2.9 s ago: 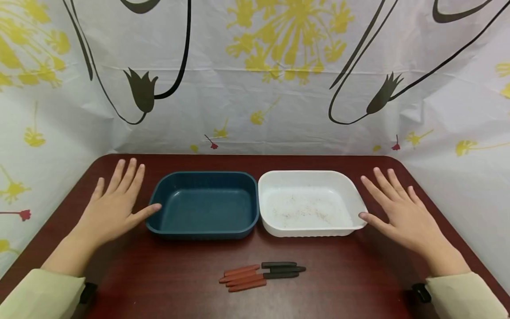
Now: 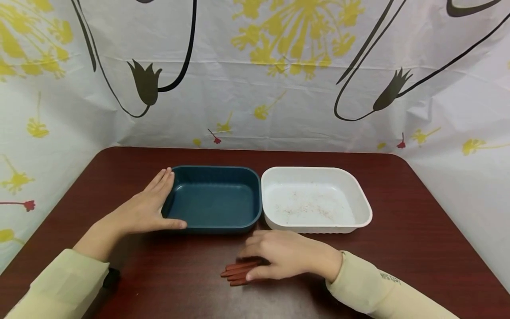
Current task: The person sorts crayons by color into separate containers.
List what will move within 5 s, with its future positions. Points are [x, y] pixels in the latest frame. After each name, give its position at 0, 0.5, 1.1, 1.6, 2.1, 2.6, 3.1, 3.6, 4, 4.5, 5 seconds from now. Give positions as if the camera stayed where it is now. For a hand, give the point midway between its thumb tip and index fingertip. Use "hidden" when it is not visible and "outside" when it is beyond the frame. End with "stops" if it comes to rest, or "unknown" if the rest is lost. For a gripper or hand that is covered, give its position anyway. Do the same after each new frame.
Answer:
red crayon: [242, 265] [243, 265] [243, 266] [239, 268] [229, 262] [222, 228] [218, 204] [212, 210] [214, 217] stops
right hand: [245, 268] [252, 266] [252, 267] [249, 268] [238, 263] [232, 231] [226, 207] [217, 212] [219, 218] [223, 215] [232, 222]

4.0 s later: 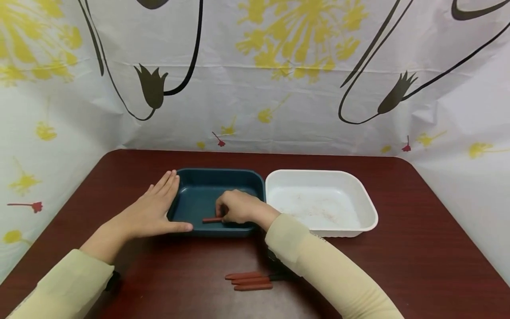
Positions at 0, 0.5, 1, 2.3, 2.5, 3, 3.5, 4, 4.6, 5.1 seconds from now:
red crayon: [243, 276] [243, 276] [243, 276] [243, 276] [240, 274] [241, 274] [239, 275] [236, 269] [227, 246] [226, 225]
right hand: [223, 220] [228, 217] [236, 224] [246, 270] [247, 272] [249, 276] [247, 276] [240, 270] [234, 248] [233, 227]

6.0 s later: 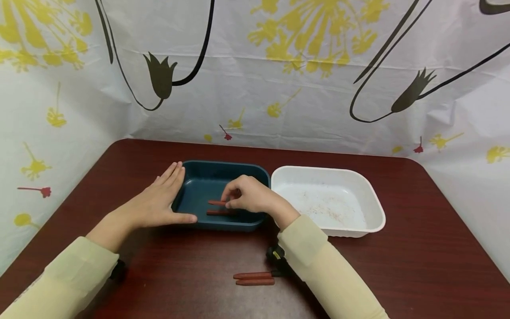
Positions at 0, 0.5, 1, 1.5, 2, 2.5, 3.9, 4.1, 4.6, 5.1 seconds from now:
red crayon: [253, 276] [253, 276] [253, 276] [253, 276] [253, 276] [253, 276] [248, 275] [248, 275] [247, 273] [239, 267]
right hand: [228, 205] [229, 206] [229, 209] [231, 204] [240, 209] [250, 225] [255, 275] [255, 277] [255, 272] [245, 267]

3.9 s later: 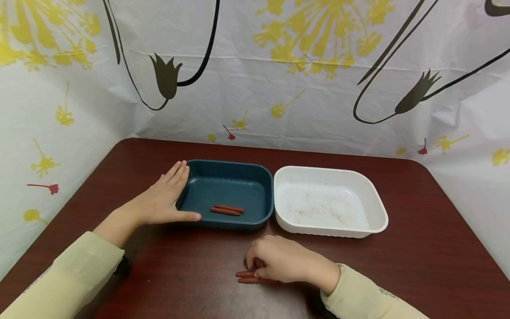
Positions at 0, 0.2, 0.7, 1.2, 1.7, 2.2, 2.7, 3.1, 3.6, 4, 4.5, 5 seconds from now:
red crayon: [250, 274] [251, 274] [250, 271] [242, 265] [237, 255] [226, 227] [230, 205] [230, 197] [231, 201] [232, 204] stops
right hand: [257, 274] [258, 275] [257, 271] [247, 265] [240, 255] [232, 227] [235, 206] [233, 198] [235, 201] [236, 204] [237, 202] [244, 202]

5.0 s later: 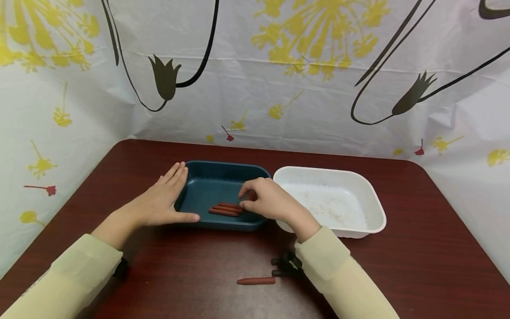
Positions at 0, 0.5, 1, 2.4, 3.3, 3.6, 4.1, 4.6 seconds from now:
red crayon: [256, 281] [256, 281] [256, 281] [252, 280] [244, 275] [240, 270] [237, 253] [235, 232]
right hand: [243, 203] [256, 211] [257, 238] [260, 283] [252, 275] [248, 271] [244, 254] [242, 235]

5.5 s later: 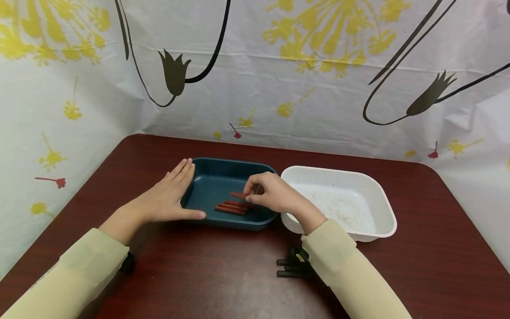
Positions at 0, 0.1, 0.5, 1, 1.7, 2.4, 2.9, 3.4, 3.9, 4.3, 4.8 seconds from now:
right hand: [249, 199] [248, 198] [246, 197] [247, 199] [246, 200] [267, 191] [318, 189] [383, 186] [392, 195] [385, 204] [379, 209]

